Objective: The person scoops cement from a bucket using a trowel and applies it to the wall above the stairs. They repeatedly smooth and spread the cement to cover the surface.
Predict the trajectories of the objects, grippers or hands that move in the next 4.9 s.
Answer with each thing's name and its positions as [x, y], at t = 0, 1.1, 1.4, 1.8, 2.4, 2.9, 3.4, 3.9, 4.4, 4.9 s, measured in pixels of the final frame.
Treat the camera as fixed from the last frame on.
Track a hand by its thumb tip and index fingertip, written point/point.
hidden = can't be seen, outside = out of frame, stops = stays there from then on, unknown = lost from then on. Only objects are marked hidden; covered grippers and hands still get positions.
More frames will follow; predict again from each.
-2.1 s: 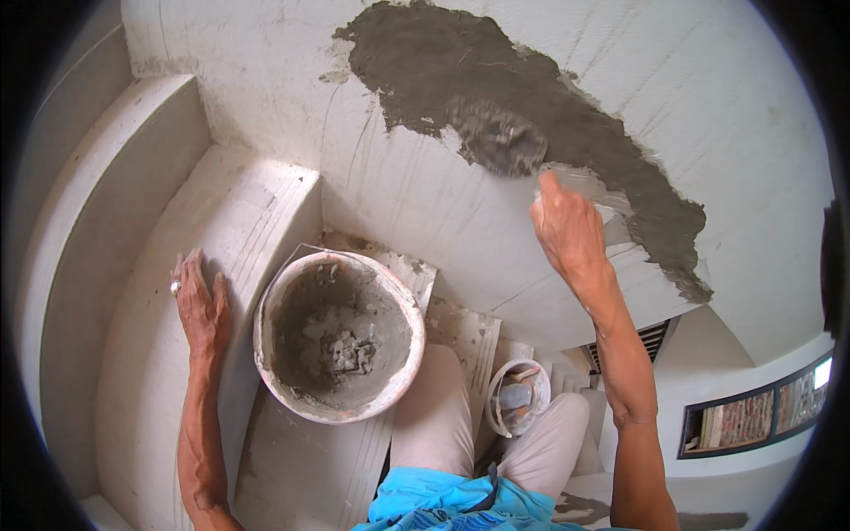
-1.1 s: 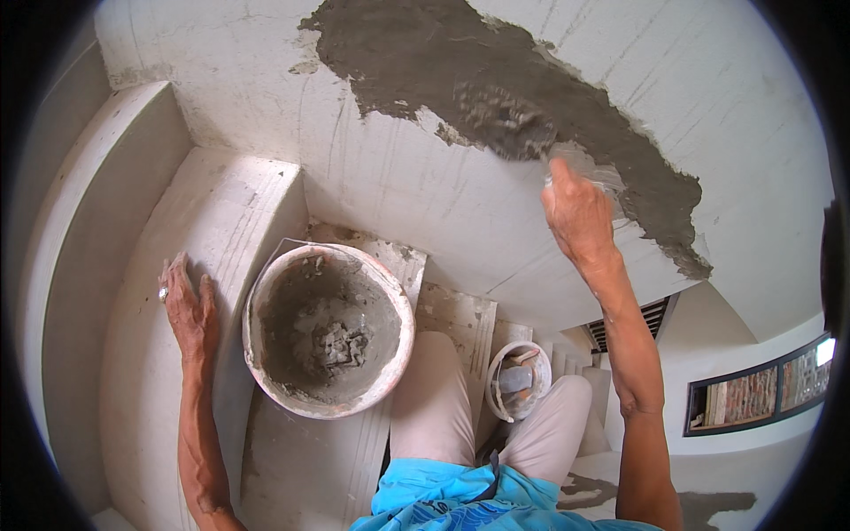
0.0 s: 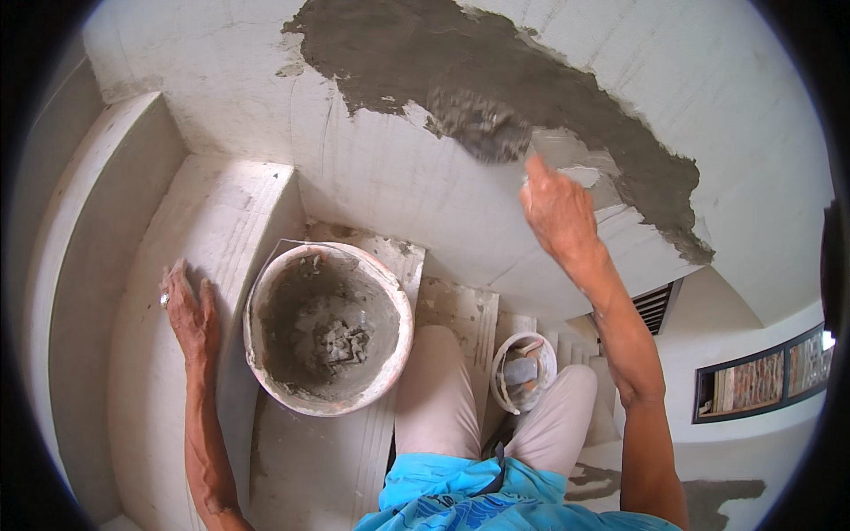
metal trowel with wooden handle: [486, 130] [436, 182] [501, 149] [532, 159] [519, 176] [511, 168] [505, 164] [485, 155] [474, 148] [467, 120]
right hand: [531, 191]/[537, 189] [486, 219]/[494, 216] [542, 215]/[548, 212] [573, 215]/[578, 209] [563, 227]/[569, 223] [560, 218]/[565, 215] [557, 213]/[563, 210] [541, 198]/[548, 199] [530, 191]/[537, 193] [527, 172]/[532, 173]

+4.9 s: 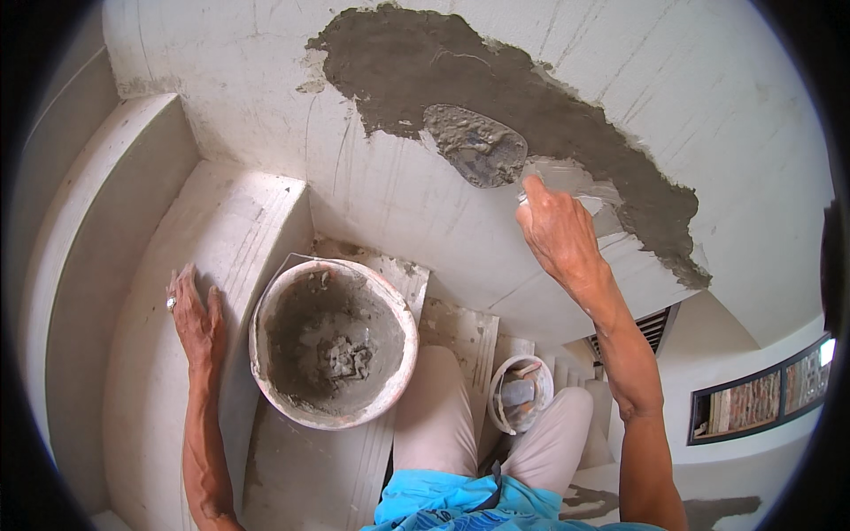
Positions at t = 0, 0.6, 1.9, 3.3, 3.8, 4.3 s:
metal trowel with wooden handle: [481, 147] [481, 126] [483, 93] [446, 131] [461, 147] [492, 139]
right hand: [535, 200]/[541, 201] [530, 196]/[537, 196] [500, 178]/[508, 183] [484, 206]/[495, 207] [506, 212]/[516, 215] [531, 209]/[543, 212]

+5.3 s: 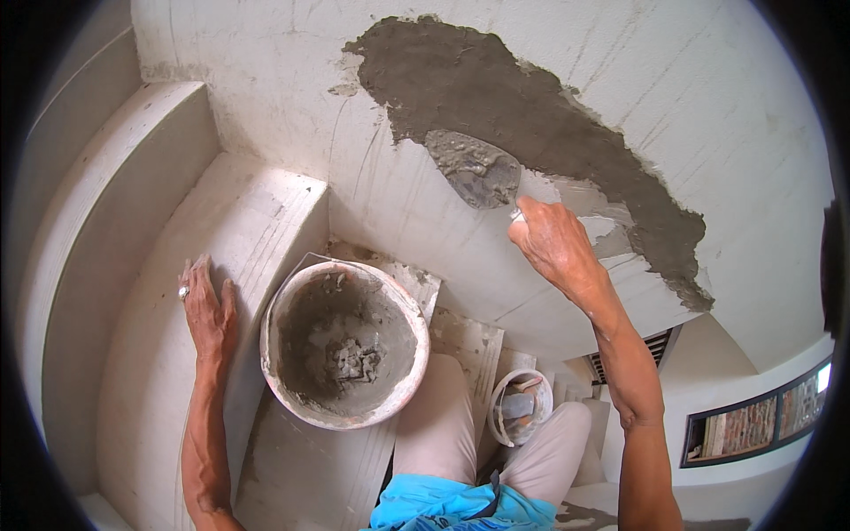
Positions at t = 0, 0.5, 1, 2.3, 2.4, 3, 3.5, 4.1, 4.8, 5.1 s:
metal trowel with wooden handle: [478, 171] [468, 184] [489, 134] [497, 113] [499, 105] [511, 167] [531, 177] [543, 140] [568, 262] [596, 211]
right hand: [528, 219]/[538, 223] [517, 225]/[530, 229] [531, 194]/[545, 200] [538, 186]/[554, 195] [541, 183]/[557, 192] [555, 238]/[564, 238] [571, 246]/[580, 248] [588, 216]/[595, 221] [600, 314]/[606, 309] [623, 274]/[631, 272]

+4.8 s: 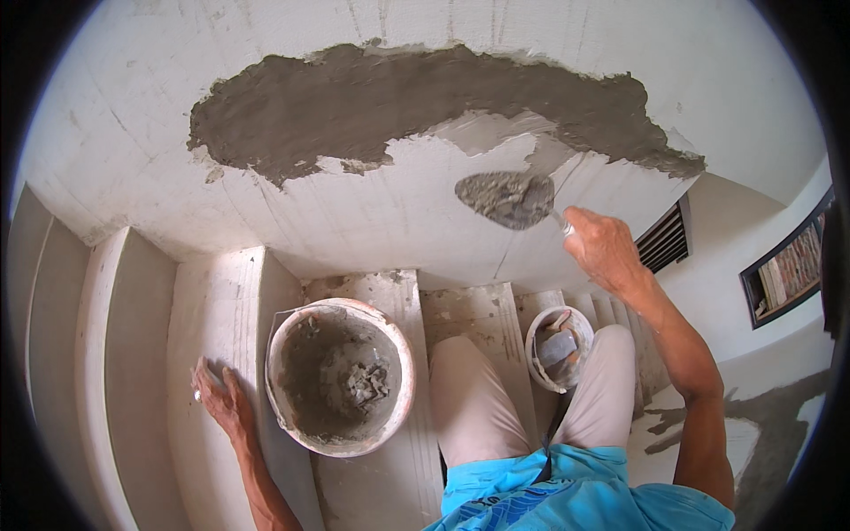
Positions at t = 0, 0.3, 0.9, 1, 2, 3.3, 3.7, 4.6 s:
metal trowel with wooden handle: [511, 199] [510, 133] [524, 129] [514, 120] [592, 209] [634, 129] [634, 151] [610, 189]
right hand: [573, 236]/[578, 228] [575, 183]/[583, 176] [586, 183]/[593, 179] [580, 174]/[588, 170] [611, 272]/[618, 269] [639, 195]/[646, 192] [640, 212]/[646, 210] [606, 242]/[610, 245]

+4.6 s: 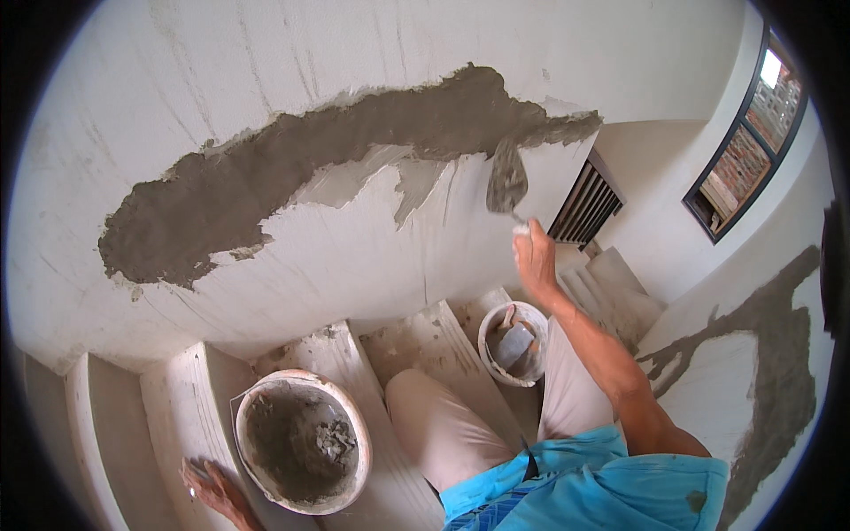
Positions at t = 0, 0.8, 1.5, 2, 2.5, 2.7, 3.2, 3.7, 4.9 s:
metal trowel with wooden handle: [506, 181] [502, 123] [456, 179] [435, 186] [419, 178] [406, 164] [391, 191] [409, 187] [408, 192]
right hand: [519, 234]/[524, 235] [512, 191]/[517, 194] [491, 227]/[499, 221] [474, 235]/[482, 227] [460, 232]/[468, 224] [449, 221]/[457, 214] [444, 239]/[451, 230] [455, 241]/[462, 233] [448, 251]/[459, 250]

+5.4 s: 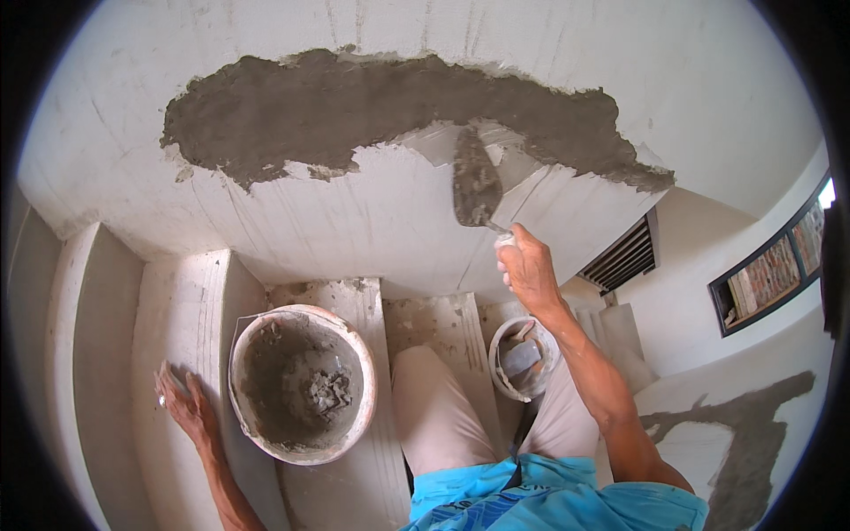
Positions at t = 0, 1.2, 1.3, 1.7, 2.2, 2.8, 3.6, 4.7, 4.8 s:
metal trowel with wooden handle: [475, 183] [511, 202] [518, 199] [526, 206] [538, 208] [533, 203] [541, 205] [525, 212] [525, 221]
right hand: [506, 248]/[509, 253] [523, 264]/[520, 269] [525, 263]/[523, 268] [528, 266]/[524, 269] [534, 266]/[529, 271] [533, 266]/[528, 269] [533, 266]/[528, 272] [531, 265]/[537, 267] [535, 272]/[542, 272]

